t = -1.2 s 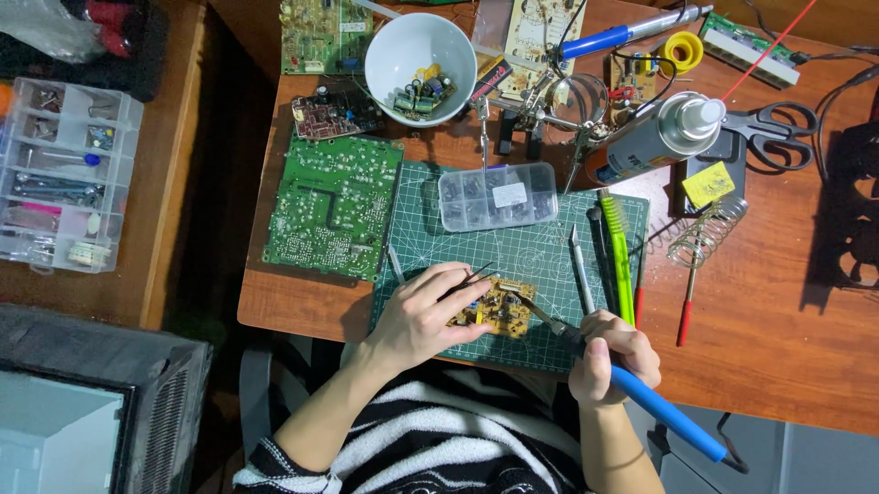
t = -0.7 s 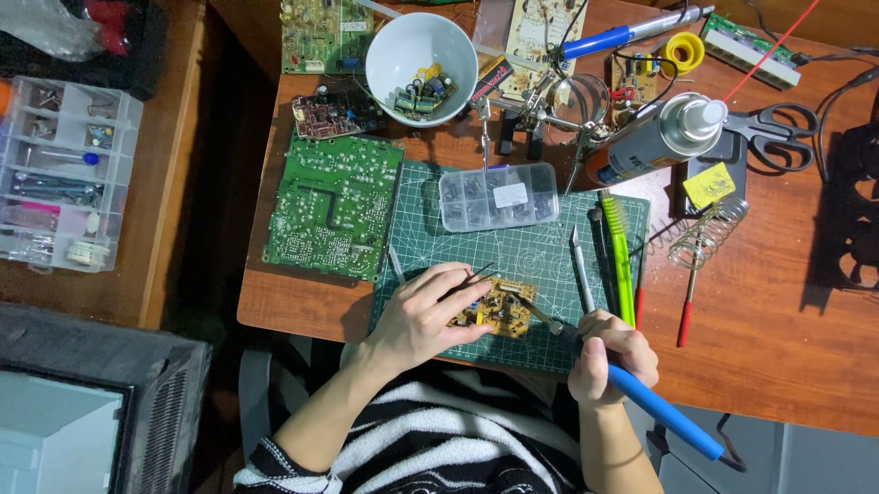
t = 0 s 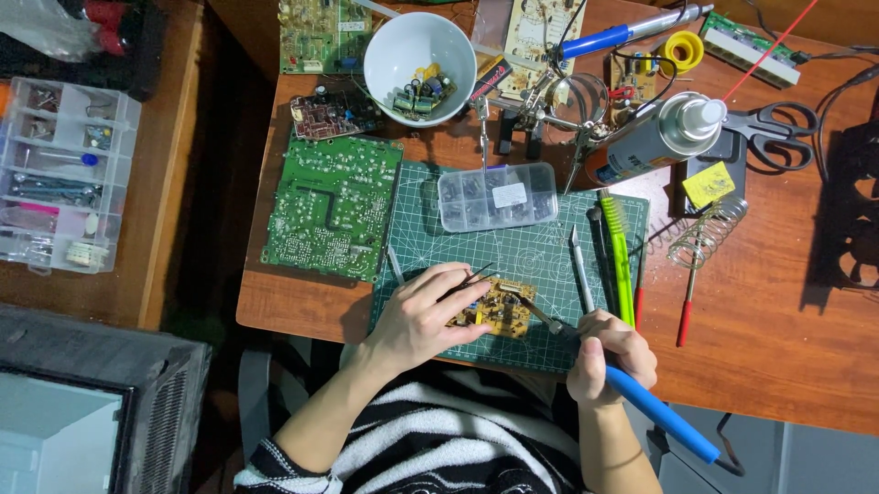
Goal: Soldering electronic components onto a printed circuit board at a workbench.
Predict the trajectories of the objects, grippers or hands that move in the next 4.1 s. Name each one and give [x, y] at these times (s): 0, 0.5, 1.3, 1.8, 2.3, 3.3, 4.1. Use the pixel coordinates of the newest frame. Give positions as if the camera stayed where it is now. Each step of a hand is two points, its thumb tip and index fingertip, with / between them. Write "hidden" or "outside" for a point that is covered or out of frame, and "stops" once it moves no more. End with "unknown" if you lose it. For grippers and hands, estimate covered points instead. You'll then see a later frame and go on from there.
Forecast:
blue-handled soldering iron: [617, 377] [616, 377] [616, 379] [613, 380] [624, 380] [631, 377] [604, 391]
right hand: [593, 339]/[591, 348] [592, 340]/[591, 348] [594, 342]/[593, 350] [587, 343]/[589, 351] [603, 346]/[598, 352] [613, 345]/[605, 348] [581, 363]/[575, 359]

